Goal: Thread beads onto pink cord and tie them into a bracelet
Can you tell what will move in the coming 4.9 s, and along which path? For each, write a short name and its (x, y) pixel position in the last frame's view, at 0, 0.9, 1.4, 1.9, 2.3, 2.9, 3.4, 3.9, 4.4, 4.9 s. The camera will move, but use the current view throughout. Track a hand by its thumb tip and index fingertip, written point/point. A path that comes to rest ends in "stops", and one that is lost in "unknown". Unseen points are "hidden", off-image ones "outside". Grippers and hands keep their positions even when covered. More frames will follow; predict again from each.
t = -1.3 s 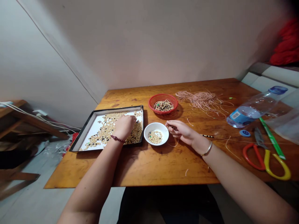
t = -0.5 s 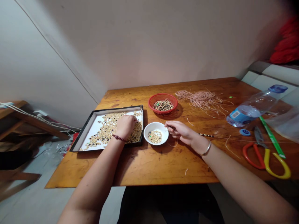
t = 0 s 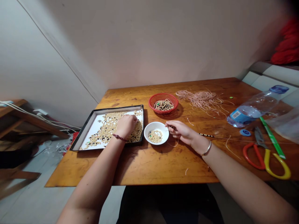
left hand: (137, 121)/(136, 122) (136, 121)/(138, 121) (137, 122)/(136, 123) (137, 122)/(137, 122) (134, 124)/(136, 124) (154, 134)/(155, 132) stops

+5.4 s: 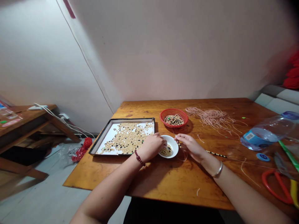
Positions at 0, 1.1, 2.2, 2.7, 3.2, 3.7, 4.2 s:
left hand: (166, 145)/(163, 147) (167, 148)/(164, 148) (170, 137)/(169, 138) stops

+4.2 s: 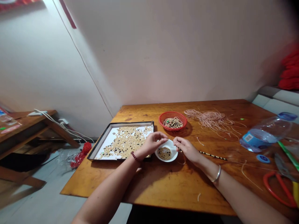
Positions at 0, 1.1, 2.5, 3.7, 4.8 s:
left hand: (169, 140)/(168, 140) (171, 140)/(169, 140) (171, 141)/(169, 140) (168, 148)/(167, 148) (169, 150)/(168, 148)

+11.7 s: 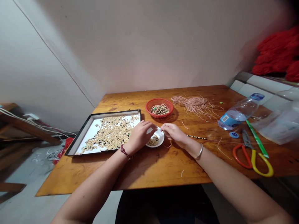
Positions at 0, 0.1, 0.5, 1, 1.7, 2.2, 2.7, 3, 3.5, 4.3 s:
left hand: (156, 130)/(155, 130) (154, 131)/(154, 131) (155, 138)/(152, 139) (155, 136)/(151, 138) (158, 130)/(155, 127) (158, 130)/(154, 127) (158, 130)/(154, 127) (158, 130)/(155, 126) (158, 130)/(155, 127) (158, 131)/(159, 130)
right hand: (160, 128)/(162, 131) (162, 127)/(164, 129) (165, 122)/(165, 127) (163, 125)/(168, 129) (160, 128)/(164, 131) (161, 128)/(165, 131) (161, 128)/(165, 131) (161, 128)/(165, 131) (162, 128)/(166, 131) (166, 120)/(161, 128)

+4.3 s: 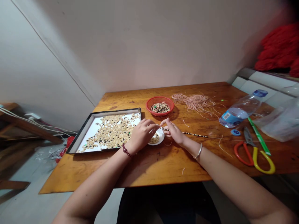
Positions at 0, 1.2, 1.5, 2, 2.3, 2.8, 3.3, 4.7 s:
pink cord strung with black and tan beads: (192, 134) (201, 136) (199, 135) (197, 135) (196, 134) stops
left hand: (158, 129)/(160, 128) (157, 135)/(154, 136) (157, 136)/(153, 137) (157, 136)/(154, 138) (156, 133)/(155, 132) (158, 128)/(156, 127) (159, 129)/(156, 125) (159, 130)/(157, 129)
right hand: (166, 118)/(162, 126) (168, 122)/(170, 124) (167, 122)/(169, 125) (166, 122)/(166, 126) (165, 125)/(165, 127) (166, 126)/(164, 131) stops

